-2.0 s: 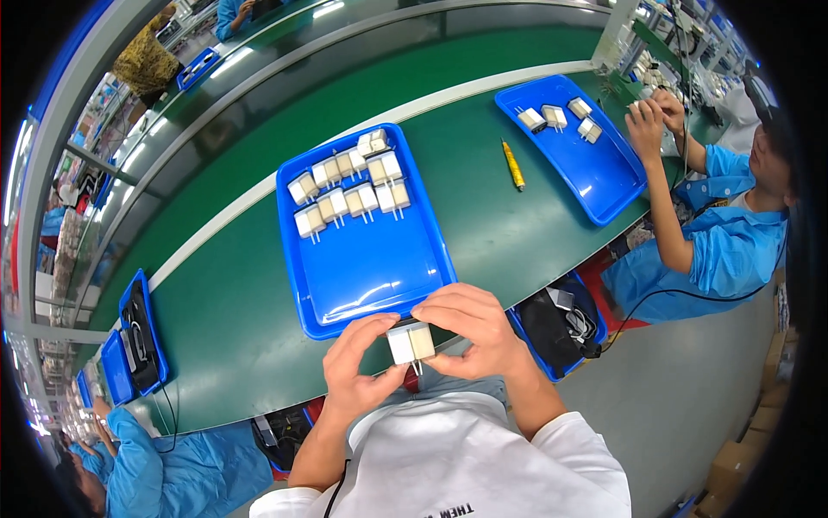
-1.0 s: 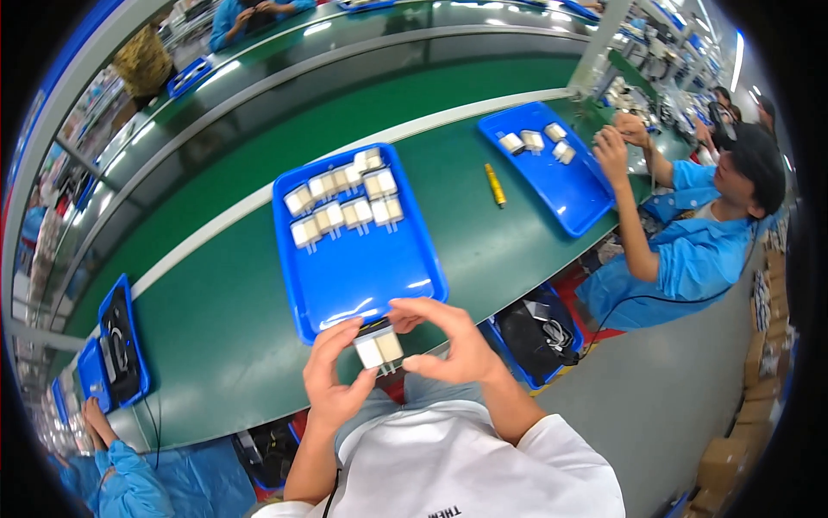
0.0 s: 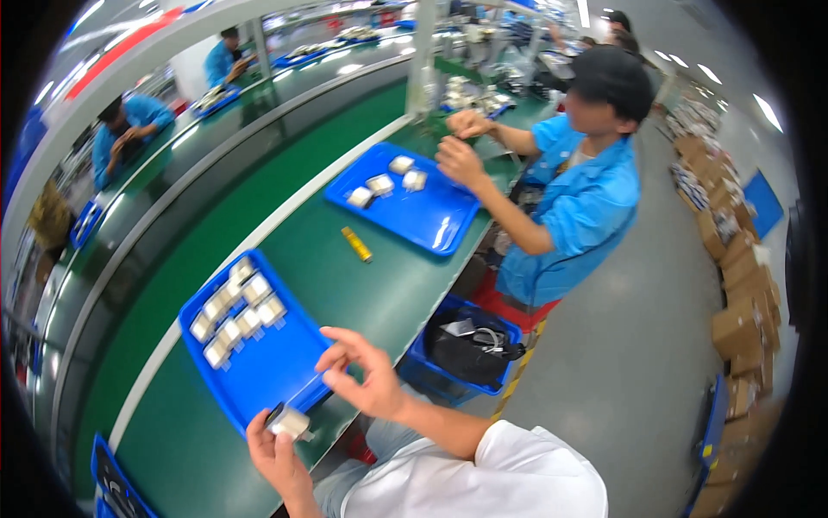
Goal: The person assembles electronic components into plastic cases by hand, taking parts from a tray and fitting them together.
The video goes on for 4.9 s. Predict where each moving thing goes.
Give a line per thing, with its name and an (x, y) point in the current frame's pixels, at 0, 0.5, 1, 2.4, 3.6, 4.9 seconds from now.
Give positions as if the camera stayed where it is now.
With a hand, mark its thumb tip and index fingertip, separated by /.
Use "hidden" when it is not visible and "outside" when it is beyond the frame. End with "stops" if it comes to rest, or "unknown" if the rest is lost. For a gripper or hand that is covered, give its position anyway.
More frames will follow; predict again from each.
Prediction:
white two-prong charger: (288, 422) (289, 425) (285, 439) (280, 444) (299, 413) (230, 285)
left hand: (286, 431)/(267, 410) (302, 435)/(280, 410) (319, 454)/(275, 422) (313, 461)/(275, 422) (304, 436)/(268, 407) (233, 301)/(211, 274)
right hand: (324, 382)/(314, 344) (328, 433)/(298, 394) (333, 450)/(304, 411) (326, 450)/(296, 404) (321, 425)/(293, 395) (348, 332)/(341, 327)

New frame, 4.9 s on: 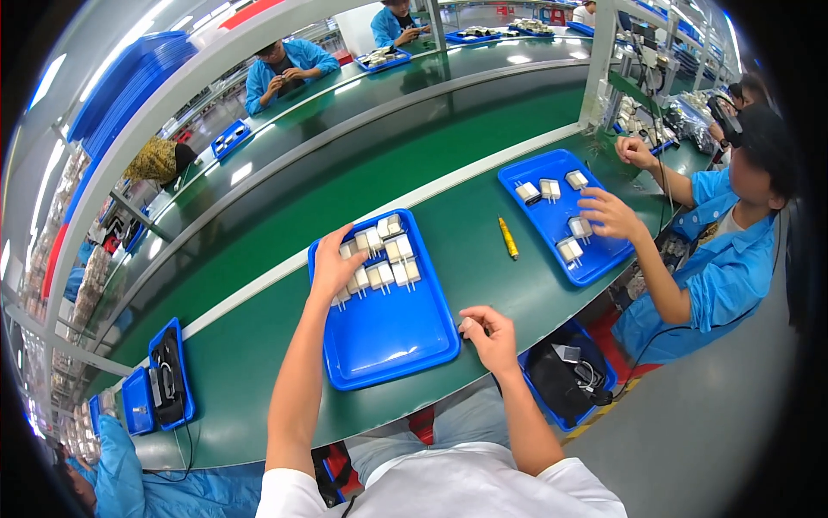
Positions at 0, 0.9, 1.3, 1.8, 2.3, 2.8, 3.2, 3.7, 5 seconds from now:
white two-prong charger: (580, 228) (581, 215) (459, 327) (401, 371) (398, 386) (381, 388) (385, 394) (399, 395) (388, 410)
left hand: (365, 256)/(351, 226) (345, 376)/(337, 357) (426, 382)/(408, 347) (403, 391)/(384, 354) (412, 409)/(385, 369) (397, 398)/(383, 371) (402, 403)/(391, 375) (401, 399)/(384, 369) (398, 423)/(380, 392)
right hand: (466, 321)/(462, 314) (571, 217)/(587, 206) (452, 339)/(470, 306) (421, 378)/(422, 341) (422, 391)/(421, 368) (419, 385)/(407, 376) (416, 393)/(409, 383) (434, 372)/(431, 358) (417, 421)/(405, 386)

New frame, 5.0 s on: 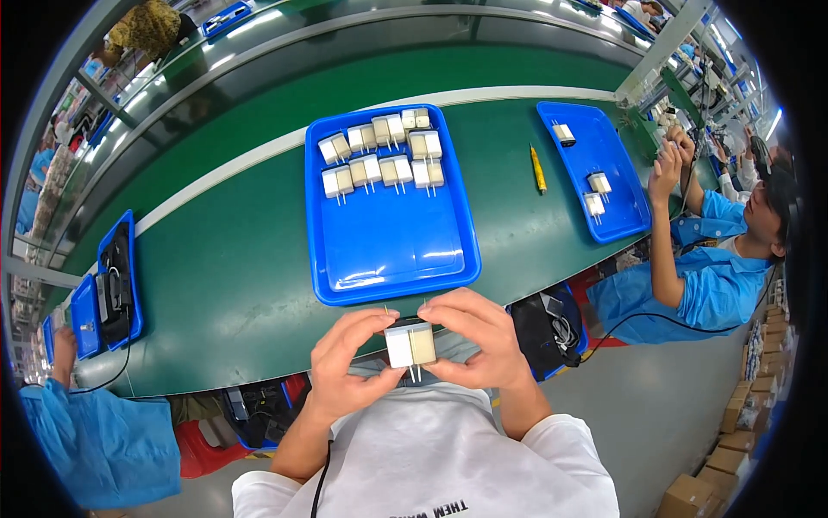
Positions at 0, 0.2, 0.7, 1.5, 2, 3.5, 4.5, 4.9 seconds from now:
white two-prong charger: (410, 344) (409, 345) (405, 330) (408, 323) (404, 328) (403, 298) (361, 133) (361, 133)
white two-prong charger: (586, 140) (586, 140) (586, 140) (586, 140) (586, 140) (586, 140) (586, 140) (603, 175)
left hand: (400, 358)/(389, 318) (398, 359)/(388, 319) (400, 348)/(381, 304) (384, 346)/(367, 288) (386, 351)/(374, 304) (392, 319)/(387, 276) (279, 183)/(271, 164) (280, 204)/(278, 193)
right hand: (428, 357)/(425, 314) (425, 354)/(424, 314) (423, 347)/(423, 291) (418, 341)/(409, 288) (423, 350)/(415, 291) (417, 313)/(413, 264) (520, 239)/(527, 224) (605, 173)/(619, 172)

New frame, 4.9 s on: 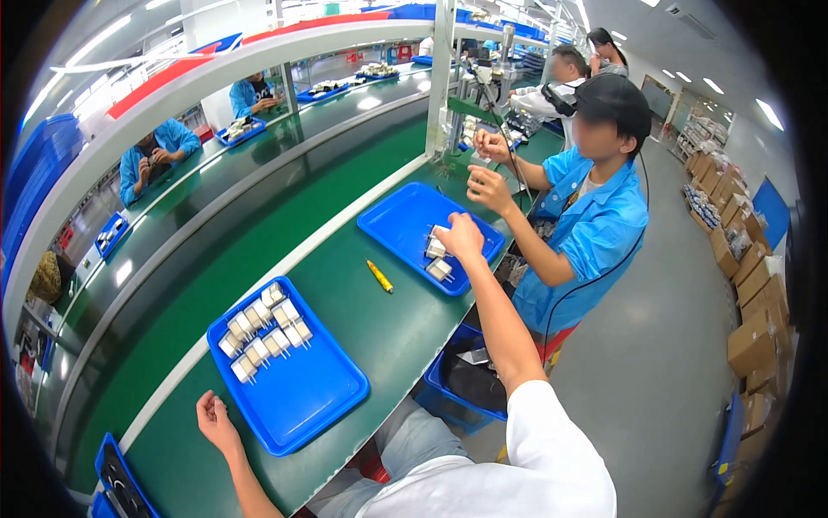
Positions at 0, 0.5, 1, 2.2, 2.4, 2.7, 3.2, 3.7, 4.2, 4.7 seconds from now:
white two-prong charger: (440, 234) (429, 232) (391, 285) (325, 443) (326, 444) (325, 444) (324, 447) (323, 444) (319, 441) (313, 440)
left hand: (217, 398)/(212, 391) (216, 400)/(214, 394) (238, 423)/(217, 409) (340, 461)/(305, 430) (338, 461)/(307, 430) (338, 461)/(309, 432) (336, 459)/(310, 436) (334, 457)/(309, 435) (332, 459)/(308, 423) (327, 464)/(288, 432)
right hand: (440, 232)/(452, 221) (424, 236)/(437, 229) (386, 304)/(398, 278) (355, 452)/(325, 419) (354, 451)/(327, 418) (355, 450)/(327, 421) (351, 449)/(327, 424) (348, 444)/(326, 421) (344, 452)/(315, 414) (346, 453)/(309, 417)

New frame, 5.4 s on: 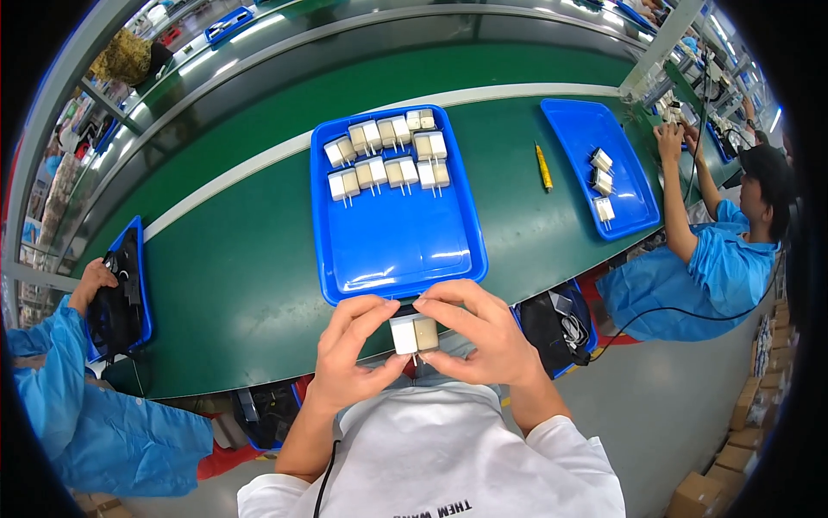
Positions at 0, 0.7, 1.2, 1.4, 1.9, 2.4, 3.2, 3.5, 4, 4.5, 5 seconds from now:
white two-prong charger: (414, 333) (411, 337) (411, 330) (410, 323) (401, 206) (408, 160) (402, 162) stops
white two-prong charger: (602, 181) (602, 181) (602, 181) (602, 181) (602, 181) (602, 181) (579, 187) (470, 277) (427, 302) (424, 330) (421, 339)
left hand: (400, 350)/(392, 306) (402, 348)/(391, 309) (402, 344)/(390, 306) (401, 339)/(388, 298) (389, 232)/(380, 195) (374, 191)/(364, 152) (368, 298)/(355, 268) (436, 320)/(431, 271) (417, 333)/(401, 280) (403, 351)/(394, 307) (406, 354)/(398, 314)
right hand: (430, 354)/(418, 304) (431, 347)/(423, 312) (429, 342)/(426, 298) (429, 339)/(432, 279) (488, 250)/(496, 229) (549, 234)/(556, 221) (564, 211)/(581, 178) (502, 274)/(470, 250) (459, 289)/(420, 278) (443, 352)/(437, 295) (435, 352)/(433, 306)

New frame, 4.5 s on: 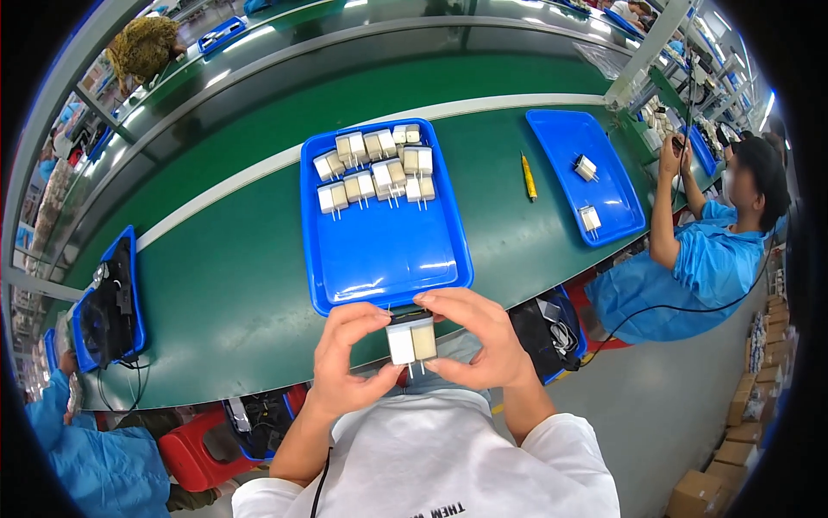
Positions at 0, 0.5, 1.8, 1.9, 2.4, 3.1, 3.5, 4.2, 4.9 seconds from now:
white two-prong charger: (411, 338) (409, 347) (412, 334) (413, 332) (398, 333) (399, 343) (400, 348) (402, 337) (393, 331)
left hand: (392, 359)/(382, 316) (394, 362)/(386, 322) (403, 362)/(389, 309) (400, 361)/(385, 307) (393, 359)/(378, 307) (385, 363)/(374, 318) (388, 363)/(376, 324) (393, 365)/(364, 307) (382, 349)/(362, 310)
right hand: (430, 359)/(424, 303) (423, 359)/(420, 314) (425, 358)/(419, 303) (426, 356)/(419, 302) (422, 359)/(413, 295) (419, 359)/(407, 313) (419, 359)/(411, 320) (422, 347)/(416, 302) (410, 350)/(407, 306)

